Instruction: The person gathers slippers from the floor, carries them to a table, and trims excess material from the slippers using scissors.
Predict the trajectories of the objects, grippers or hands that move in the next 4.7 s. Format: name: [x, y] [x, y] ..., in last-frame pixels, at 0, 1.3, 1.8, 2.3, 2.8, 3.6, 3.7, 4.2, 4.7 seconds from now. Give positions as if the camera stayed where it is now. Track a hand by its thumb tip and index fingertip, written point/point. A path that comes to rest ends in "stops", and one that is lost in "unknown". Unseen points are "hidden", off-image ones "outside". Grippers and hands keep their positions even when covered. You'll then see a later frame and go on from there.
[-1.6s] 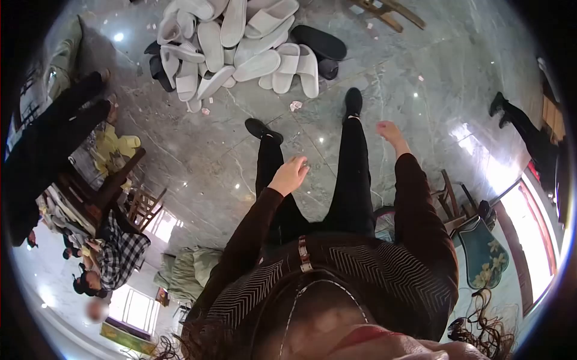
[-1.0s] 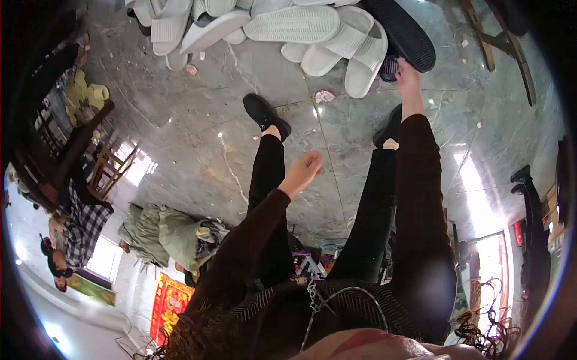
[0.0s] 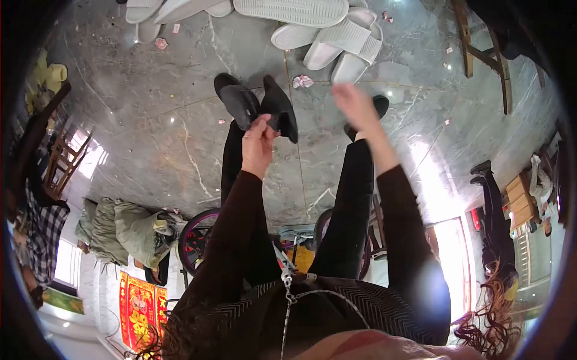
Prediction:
pair of black slippers: [261, 108] [247, 83] [239, 79] [230, 74] [247, 108] [250, 99] [248, 97] [246, 105] [225, 100]
pair of white slippers: [290, 9] [309, 39] [258, 84] [290, 78] [262, 85] [259, 85] [260, 84] [265, 81] [244, 79]
pair of white slippers: [344, 47] [344, 47] [344, 47] [344, 47] [339, 49] [330, 47] [326, 51] [320, 61] [309, 61]
left hand: [262, 121]/[269, 118] [254, 104]/[262, 99] [259, 109]/[265, 97] [278, 125]/[286, 118] [241, 103]/[245, 119] [244, 101]/[249, 117] [244, 100]/[250, 116] [247, 103]/[250, 115] [268, 102]/[279, 106]
right hand: [338, 97]/[335, 90] [315, 54]/[314, 49] [296, 133]/[285, 111] [272, 118]/[257, 122] [365, 39]/[363, 28] [350, 41]/[352, 41] [345, 52]/[347, 48] [336, 77]/[337, 71] [300, 107]/[297, 98]

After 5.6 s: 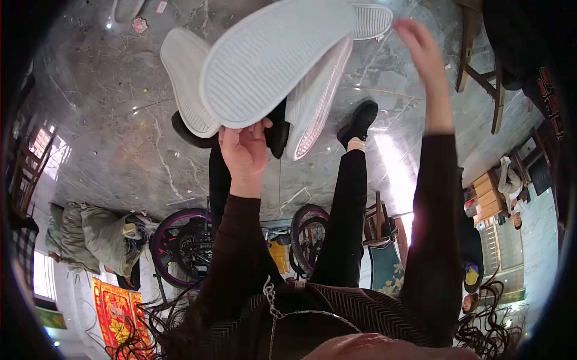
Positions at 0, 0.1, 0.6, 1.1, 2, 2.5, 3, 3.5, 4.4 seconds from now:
pair of black slippers: [194, 133] [195, 141] [183, 140] [171, 139] [132, 148] [122, 180] [136, 174] [132, 174] hidden
pair of white slippers: [188, 81] [183, 88] [160, 65] [146, 87] [119, 95] [104, 142] [120, 143] [113, 136] [110, 158]
pair of white slippers: [284, 67] [274, 67] [246, 61] [237, 45] [163, 41] [117, 75] [145, 77] [167, 89] [119, 111]
pair of white slippers: [370, 21] [370, 21] [330, 65] [379, 44] [118, 143] [93, 146] [117, 107] [102, 96] [96, 94]
pair of white slippers: hidden hidden hidden hidden [123, 7] [123, 7] outside outside [165, 91]
left hand: [235, 116]/[242, 110] [230, 116]/[241, 112] [178, 118]/[185, 116] [196, 111]/[199, 104] [150, 129]/[163, 103] [124, 138]/[123, 137] [142, 138]/[145, 132] [141, 148]/[146, 128] [131, 151]/[132, 149]
right hand: [401, 31]/[399, 20] [377, 3]/outside [353, 67]/[351, 66] [394, 68]/[392, 62] [181, 162]/[175, 143] [159, 163]/[150, 157] outside [344, 20]/[345, 21] outside

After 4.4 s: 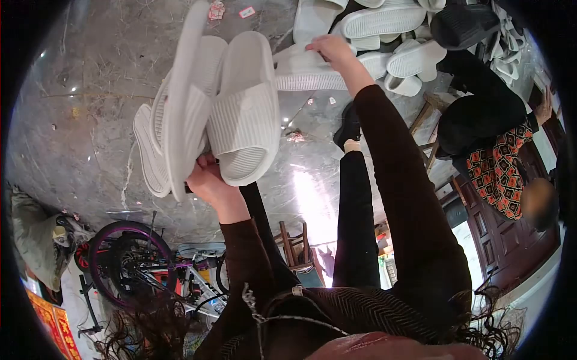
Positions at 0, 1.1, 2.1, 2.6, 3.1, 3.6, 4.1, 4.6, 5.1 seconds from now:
pair of black slippers: hidden hidden [173, 181] [173, 183] [176, 183] [188, 178] [193, 175] [202, 170] [210, 166]
pair of white slippers: [185, 99] [162, 106] [156, 111] [155, 116] [153, 109] [179, 97] [183, 100] [198, 92] [208, 84]
pair of white slippers: [207, 67] [189, 69] [183, 69] [183, 71] [186, 67] [217, 59] [225, 59] [243, 56] [253, 57]
pair of white slippers: [245, 108] [231, 107] [228, 102] [228, 108] [224, 103] [245, 101] [251, 106] [257, 108] [259, 105]
bunch of white slippers: hidden hidden hidden [273, 41] [398, 69] [346, 167] [305, 189] [317, 141] [323, 138]
left hand: [188, 155]/[195, 154] [179, 153]/[190, 156] [176, 152]/[183, 151] [177, 154]/[186, 152] [179, 153]/[187, 149] [192, 148]/[202, 148] [198, 142]/[207, 146] [211, 140]/[219, 143] [219, 139]/[229, 143]
right hand: [310, 48]/[309, 45] [309, 44]/[305, 40] [297, 41]/[294, 34] [306, 39]/[301, 31] [404, 107]/[411, 99] [366, 162]/[365, 157] [302, 181]/[301, 179] [322, 149]/[318, 138] [324, 128]/[322, 122]

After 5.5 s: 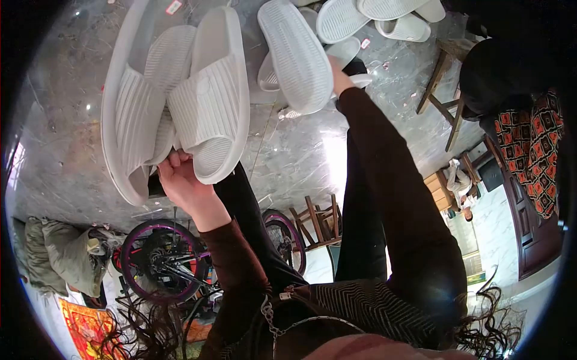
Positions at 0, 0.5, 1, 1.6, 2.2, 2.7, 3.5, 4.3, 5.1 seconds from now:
pair of black slippers: [156, 185] [154, 187] [153, 186] [149, 217] [192, 353] [201, 359] [141, 359] [78, 344] hidden
pair of white slippers: [133, 108] [132, 107] [134, 108] [117, 141] [137, 351] outside outside [85, 348] hidden
pair of white slippers: [212, 97] [207, 93] [209, 95] [184, 112] [145, 356] outside [126, 356] [72, 342] hidden
bunch of white slippers: [298, 58] [276, 43] [285, 22] [305, 136] [420, 316] hidden hidden hidden hidden
left hand: [160, 155]/[166, 155] [158, 155]/[165, 159] [157, 156]/[161, 157] [148, 178]/[150, 176] [163, 350]/[166, 353] [189, 357]/[191, 359] [149, 359]/outside [85, 346]/[85, 348] unknown
right hand: [305, 63]/[304, 59] [302, 37]/[301, 19] [299, 6]/outside [316, 143]/[316, 120] [417, 318]/[404, 311] unknown

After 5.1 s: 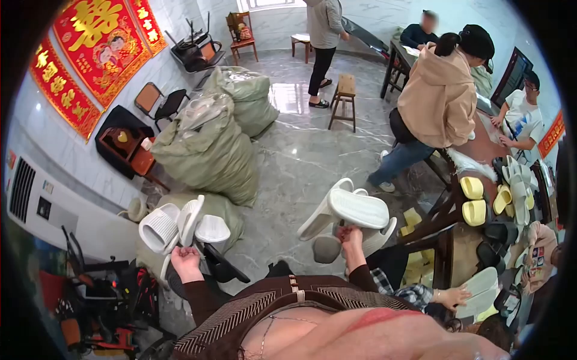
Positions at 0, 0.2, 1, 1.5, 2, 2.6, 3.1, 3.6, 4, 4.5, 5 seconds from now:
pair of black slippers: [218, 265] [230, 225] [273, 125] [289, 94] [325, 59] [392, 36] [419, 34] [424, 44] [434, 50] [437, 54] [441, 63]
pair of white slippers: [160, 227] [182, 176] [258, 70] [278, 51] [328, 26] [399, 15] [431, 28] [446, 41] [451, 50] hidden hidden
pair of white slippers: [190, 219] [212, 173] [277, 78] [291, 57] [338, 37] [407, 26] [434, 34] [446, 46] [453, 55] hidden hidden
bunch of white slippers: [347, 214] [354, 194] [361, 113] [363, 70] [409, 41] [452, 61] [459, 66] [456, 74] [455, 88] stops
left hand: [176, 245]/[179, 250] [192, 197]/[195, 200] [259, 86]/[263, 85] [284, 62]/[285, 62] [325, 36]/[327, 36] [393, 21]/[394, 21] [425, 30]/[426, 32] [439, 45]/[440, 45] [448, 52]/[448, 52] [451, 55]/[450, 54] [453, 62]/[455, 65]
right hand: [350, 224]/[348, 227] [356, 197]/[354, 200] [363, 106]/[361, 108] [369, 62]/[364, 64] [408, 38]/[406, 39] [451, 57]/[449, 57] [455, 57]/[455, 59] [456, 63]/[453, 63] [461, 78]/[459, 78] [462, 78]/[460, 84] [446, 66]/[448, 67]

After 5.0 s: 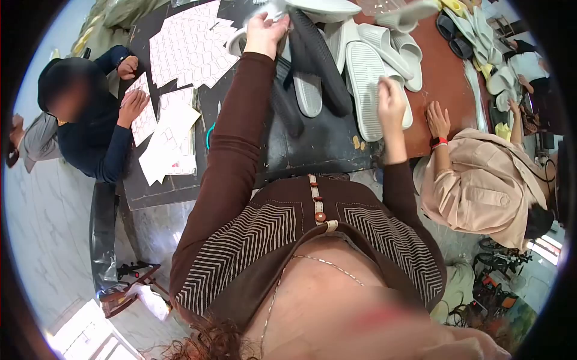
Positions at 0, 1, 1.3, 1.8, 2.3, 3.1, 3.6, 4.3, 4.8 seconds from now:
pair of black slippers: [307, 76] [289, 101] [285, 116] [291, 122] [300, 128] [305, 116] [295, 127] [297, 121] [306, 158]
teal-handled scissors: [210, 135] [210, 135] [219, 126] [231, 136] [283, 156] [387, 135] [311, 84] [356, 90] [376, 151]
left hand: [271, 16]/[272, 13] [218, 93]/[220, 86] [222, 136]/[208, 131] [232, 149]/[220, 135] [284, 182]/[272, 144] [280, 120]/[266, 107] [276, 146]/[271, 134] [269, 135]/[260, 123] [276, 176]/[273, 167]
right hand: [383, 85]/[383, 79] [328, 121]/[322, 114] [306, 135]/[299, 133] [297, 159]/[288, 156] [288, 186]/[286, 152] [377, 154]/[382, 125] [324, 90]/[307, 73] [345, 92]/[349, 77] [374, 156]/[385, 143]

